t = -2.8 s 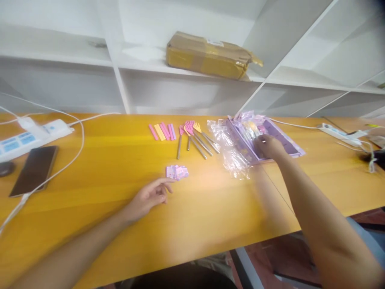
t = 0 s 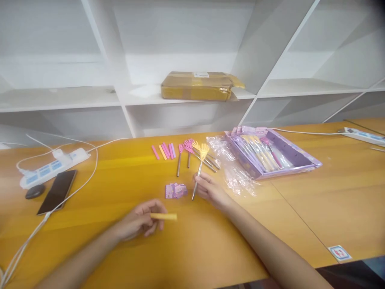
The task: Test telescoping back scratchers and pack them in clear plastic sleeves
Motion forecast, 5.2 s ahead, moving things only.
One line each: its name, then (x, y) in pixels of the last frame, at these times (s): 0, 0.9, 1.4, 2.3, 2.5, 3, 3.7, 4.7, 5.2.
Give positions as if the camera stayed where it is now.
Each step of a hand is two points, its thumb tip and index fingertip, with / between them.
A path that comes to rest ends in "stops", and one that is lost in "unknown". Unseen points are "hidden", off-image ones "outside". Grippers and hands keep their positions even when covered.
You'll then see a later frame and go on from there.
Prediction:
telescoping back scratcher with yellow claw: (199, 170) (188, 197) (189, 197) (192, 203) (188, 203) (189, 206) (177, 184) (179, 188) (182, 195)
yellow handle grip: (164, 216) (161, 207) (162, 207) (162, 209) (159, 208) (159, 209) (151, 197) (149, 198) (153, 205)
left hand: (152, 223)/(162, 213) (154, 206)/(157, 207) (156, 206)/(158, 209) (156, 206)/(156, 211) (154, 207)/(153, 209) (154, 209)/(152, 211) (146, 194)/(143, 201) (149, 196)/(146, 198) (151, 201)/(151, 203)
right hand: (195, 177)/(196, 183) (196, 189)/(196, 200) (196, 192)/(196, 203) (198, 195)/(196, 205) (197, 196)/(196, 206) (196, 198)/(194, 206) (212, 182)/(204, 180) (205, 176)/(203, 184) (204, 179)/(211, 194)

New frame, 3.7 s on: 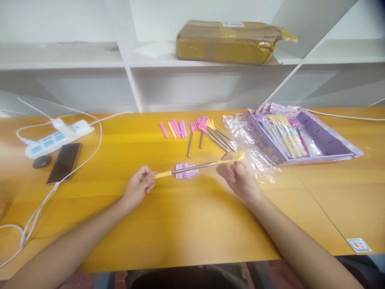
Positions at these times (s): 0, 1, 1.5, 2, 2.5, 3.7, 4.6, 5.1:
telescoping back scratcher with yellow claw: (203, 165) (196, 171) (200, 180) (194, 185) (192, 190) (192, 203) (192, 208) (191, 174)
yellow handle grip: (159, 176) (156, 177) (161, 184) (155, 187) (156, 192) (165, 206) (171, 212) (165, 172)
left hand: (154, 172)/(150, 179) (157, 175)/(153, 177) (160, 180)/(159, 181) (162, 189)/(155, 187) (164, 193)/(158, 192) (174, 208)/(173, 204) (179, 212)/(180, 210) (164, 177)/(156, 173)
right hand: (234, 165)/(221, 162) (222, 157)/(216, 167) (221, 162)/(226, 177) (208, 171)/(222, 184) (207, 174)/(220, 189) (200, 186)/(214, 201) (197, 189)/(208, 205) (203, 181)/(203, 184)

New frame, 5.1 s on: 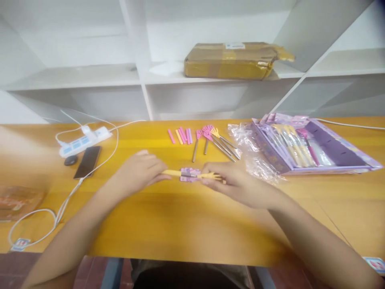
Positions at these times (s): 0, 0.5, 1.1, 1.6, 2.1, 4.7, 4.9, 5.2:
telescoping back scratcher with yellow claw: (192, 175) (187, 158) (183, 162) (183, 152) (199, 113) (232, 116) (225, 128) (190, 156)
yellow handle grip: (170, 173) (172, 161) hidden hidden (101, 119) (107, 120) (160, 135) (178, 157)
left hand: (170, 176)/(163, 173) (168, 166)/(166, 161) (170, 167)/(166, 163) (159, 159)/(158, 152) (107, 116)/(101, 117) (107, 120)/(109, 116) (156, 140)/(158, 137) (179, 160)/(175, 155)
right hand: (201, 180)/(202, 184) (202, 159)/(203, 153) (197, 163)/(196, 164) (216, 151)/(207, 152) (320, 112)/(305, 107) unknown

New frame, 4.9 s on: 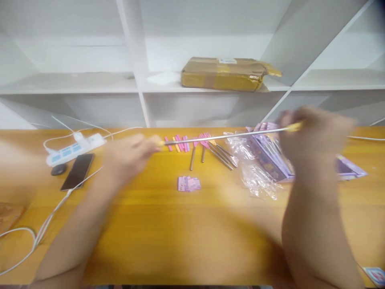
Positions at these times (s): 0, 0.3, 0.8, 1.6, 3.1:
telescoping back scratcher with yellow claw: (224, 136) (189, 165) (191, 173) (193, 179) (200, 131)
yellow handle grip: (158, 144) (177, 167) (179, 173) hidden (96, 135)
left hand: (154, 148)/(157, 146) (178, 169)/(174, 164) (177, 175)/(175, 169) (169, 178)/(177, 173) (90, 131)/(79, 146)
right hand: (278, 122)/(275, 127) (201, 158)/(201, 161) (201, 168)/(202, 170) (200, 181)/(214, 188) (314, 111)/(307, 131)

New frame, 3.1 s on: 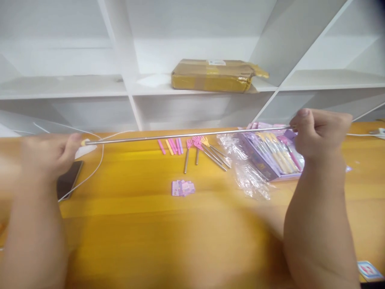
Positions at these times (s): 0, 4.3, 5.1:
telescoping back scratcher with yellow claw: (191, 136) (181, 186) (170, 172)
left hand: (76, 138)/(64, 155) (162, 183)/(168, 184) unknown
right hand: (302, 113)/(296, 132) (196, 162)/(193, 174) (194, 183)/(189, 166)

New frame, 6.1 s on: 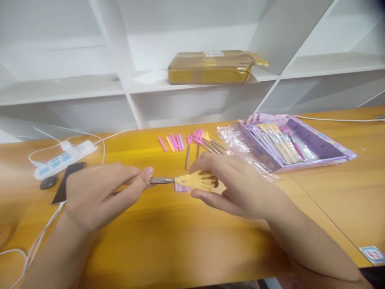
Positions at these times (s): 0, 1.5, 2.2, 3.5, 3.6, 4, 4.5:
telescoping back scratcher with yellow claw: (170, 181) (179, 165) (182, 148) (205, 137) (205, 137) (195, 127) (200, 132)
yellow handle grip: hidden (139, 168) (136, 154) (94, 142) (95, 142) (98, 137) (76, 146)
left hand: (145, 174)/(143, 182) (139, 171)/(133, 172) (135, 155)/(129, 159) (94, 141)/(91, 147) (95, 142)/(92, 146) (102, 141)/(94, 146) (87, 142)/(66, 154)
right hand: (193, 195)/(195, 176) (236, 150)/(235, 161) (248, 137)/(233, 140) (375, 138)/(333, 121) (369, 137)/(328, 122) (348, 101)/(307, 118) (374, 100)/(340, 118)

